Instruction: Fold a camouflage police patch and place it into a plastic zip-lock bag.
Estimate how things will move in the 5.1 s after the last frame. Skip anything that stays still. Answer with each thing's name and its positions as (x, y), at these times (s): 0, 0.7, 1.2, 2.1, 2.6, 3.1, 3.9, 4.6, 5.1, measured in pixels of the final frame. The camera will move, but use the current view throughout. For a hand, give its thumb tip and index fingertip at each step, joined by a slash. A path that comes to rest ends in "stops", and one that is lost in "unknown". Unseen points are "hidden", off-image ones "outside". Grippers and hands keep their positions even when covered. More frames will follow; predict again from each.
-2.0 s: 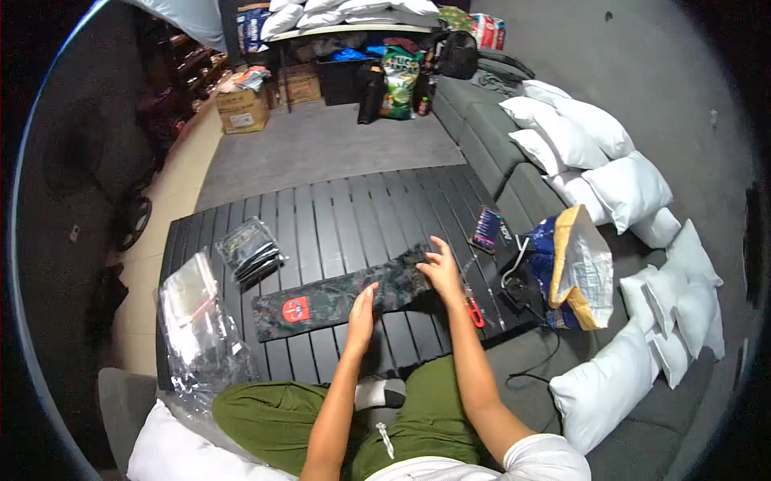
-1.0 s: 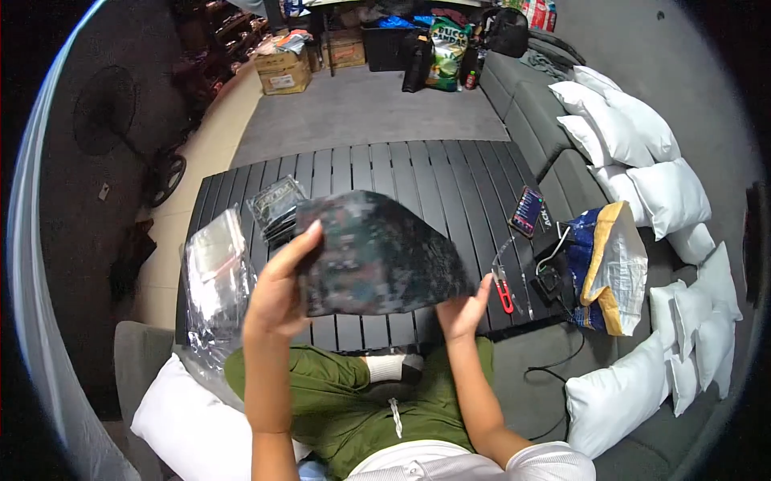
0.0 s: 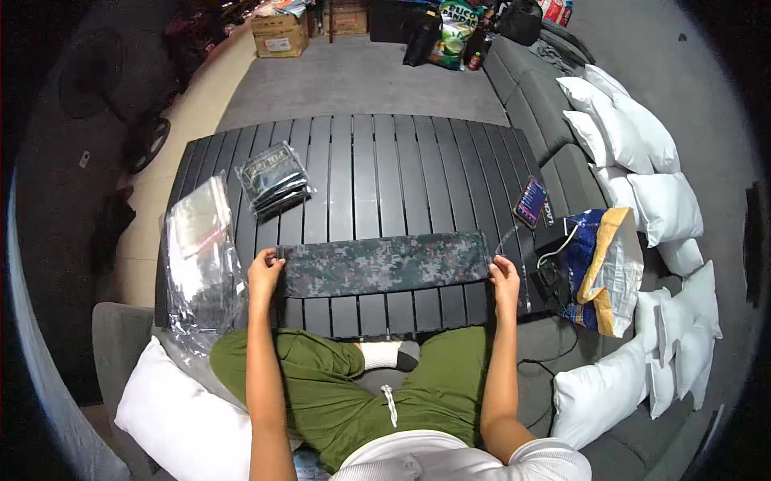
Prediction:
left hand: (281, 261)/(272, 252) (289, 250)/(278, 237) (284, 253)/(278, 255) (269, 303)/(266, 298) (261, 277)/(261, 277) (277, 253)/(270, 255) (279, 251)/(273, 255) (281, 272)/(270, 263) (279, 276)/(268, 263)
right hand: (492, 266)/(495, 258) (482, 229)/(487, 223) (489, 239)/(487, 232) (508, 279)/(509, 271) (504, 269)/(508, 268) (484, 246)/(489, 247) (488, 243)/(492, 246) (491, 249)/(494, 249) (490, 250)/(496, 245)

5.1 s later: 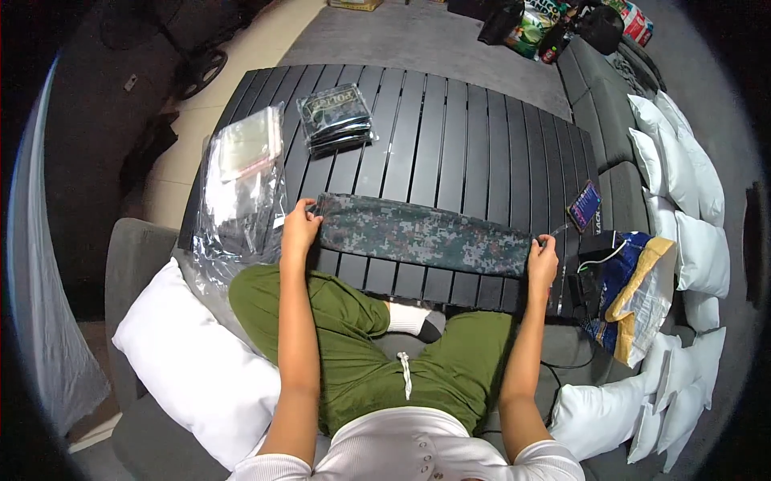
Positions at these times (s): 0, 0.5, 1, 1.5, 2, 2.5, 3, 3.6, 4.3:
camouflage police fabric with red emblem: (424, 236) (423, 237) (426, 237) (423, 237) (410, 234) (438, 238) (427, 241) (465, 249) (469, 248)
left hand: (320, 217)/(311, 202) (369, 218)/(357, 197) (354, 212)/(341, 193) (461, 251)/(466, 246) (485, 233)/(486, 241) (404, 222)/(415, 227) (388, 231)/(365, 209) (549, 280)/(545, 255) (381, 234)/(372, 211)
right hand: (537, 241)/(543, 238) (469, 244)/(487, 225) (521, 267)/(540, 258) (519, 260)/(528, 262) (466, 295)/(474, 282) (506, 280)/(484, 268) (474, 290)/(465, 285) (556, 255)/(542, 252) (560, 277)/(559, 269)

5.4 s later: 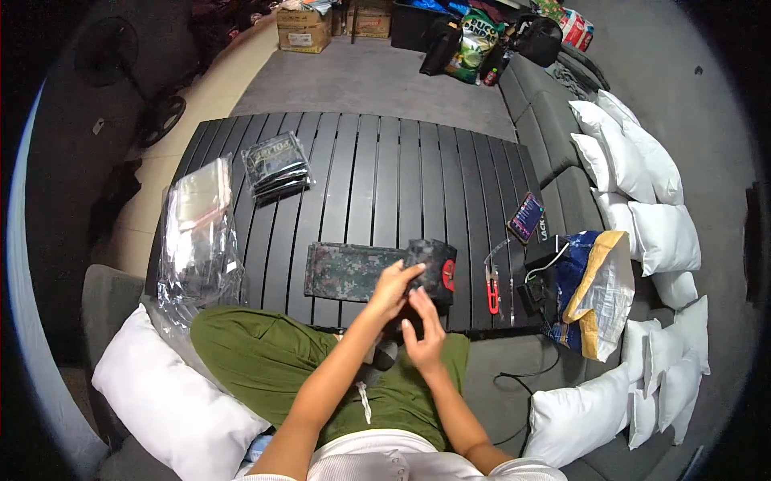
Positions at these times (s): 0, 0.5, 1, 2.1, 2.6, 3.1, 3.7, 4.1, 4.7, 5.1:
camouflage police fabric with red emblem: (383, 271) (372, 273) (369, 274) (365, 271) (364, 276) (370, 288) (370, 286) (370, 286) (361, 273) (363, 270)
left hand: (422, 265)/(421, 264) (339, 265)/(331, 254) (322, 274)/(315, 256) (366, 277)/(357, 251) (366, 280)/(370, 251) (375, 351)/(396, 328) (382, 353)/(393, 325) (376, 350)/(390, 325) (337, 260)/(340, 264) (338, 255)/(334, 257)
right hand: (407, 320)/(414, 297) (395, 331)/(391, 323) (413, 319)/(408, 315) (395, 279)/(412, 253) (423, 280)/(433, 262) (415, 333)/(424, 316) (420, 336)/(396, 318) (414, 338)/(396, 322) (380, 255)/(380, 260) (384, 251)/(386, 255)

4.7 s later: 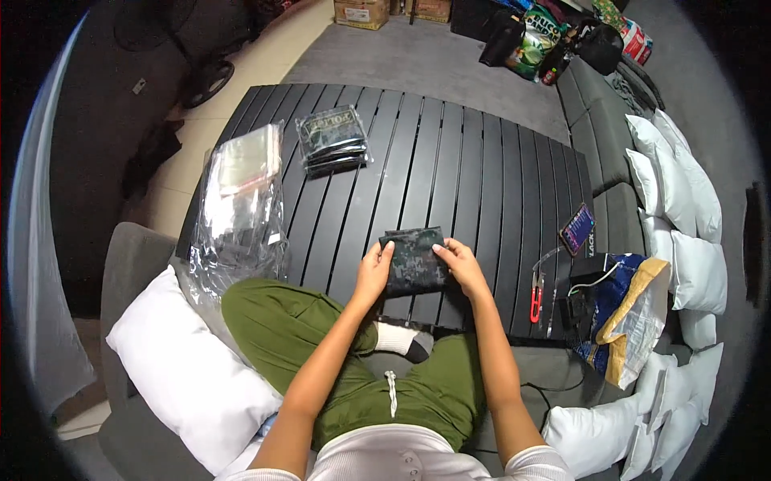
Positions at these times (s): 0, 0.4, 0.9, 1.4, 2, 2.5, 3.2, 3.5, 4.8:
camouflage police fabric with red emblem: (413, 261) (414, 256) (418, 255) (410, 255) (412, 253) (410, 248) (421, 270) (422, 270) (465, 280)
left hand: (390, 244)/(392, 248) (391, 239)/(387, 240) (393, 244)/(389, 232) (409, 251)/(405, 229) (402, 289)/(409, 261) (399, 275)/(404, 258) (403, 252)/(398, 232) (405, 294)/(403, 261) (366, 290)/(362, 281)
right hand: (435, 246)/(434, 251) (439, 242)/(439, 246) (457, 242)/(459, 230) (417, 254)/(419, 230) (432, 292)/(428, 265) (436, 279)/(434, 263) (451, 252)/(455, 253) (453, 284)/(464, 280) (425, 313)/(433, 306)

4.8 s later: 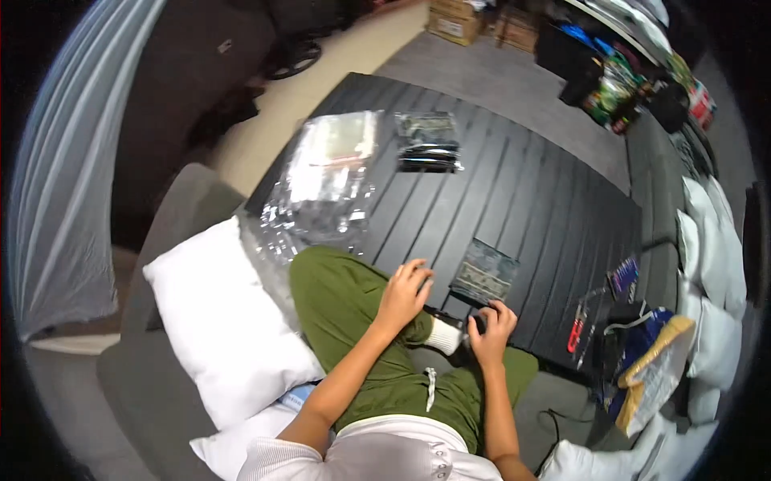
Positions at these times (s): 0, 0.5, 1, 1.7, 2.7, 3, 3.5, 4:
clear plastic zip-lock bag: hidden hidden (319, 181) (479, 316) (472, 374) (480, 372) (483, 379) (486, 387)
left hand: (429, 284)/(427, 275) (321, 229)/(318, 210) (333, 209)/(334, 211) (478, 267)/(478, 246) (474, 318)/(473, 319) (473, 315)/(479, 317) (475, 327)/(478, 325) (481, 349)/(484, 342)
right hand: (474, 319)/(484, 313) (429, 322)/(431, 317) (440, 290)/(441, 272) (451, 330)/(505, 295) (529, 335)/(525, 330) (531, 335)/(535, 328) (490, 357)/(489, 346) (490, 351)/(498, 340)

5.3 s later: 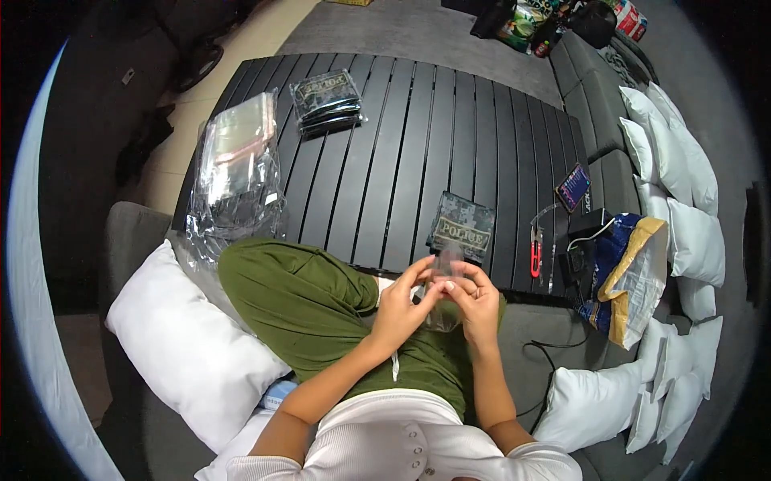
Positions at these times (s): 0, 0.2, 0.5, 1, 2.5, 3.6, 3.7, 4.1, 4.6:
clear plastic zip-lock bag: (443, 289) (454, 279) (441, 278) (422, 275) (416, 261) (430, 253) (414, 256) (408, 262) (399, 256)
left hand: (438, 285)/(430, 257) (420, 278)/(418, 251) (434, 280)/(430, 254) (416, 271)/(396, 238) (382, 254)/(410, 241) (349, 251)/(395, 232) (350, 251)/(398, 230) (340, 252)/(384, 226) (340, 254)/(382, 232)
right hand: (451, 282)/(454, 264) (456, 284)/(461, 265) (451, 284)/(450, 273) (446, 280)/(446, 268) (410, 292)/(409, 276) (476, 259)/(472, 233) (475, 257)/(463, 236) unknown

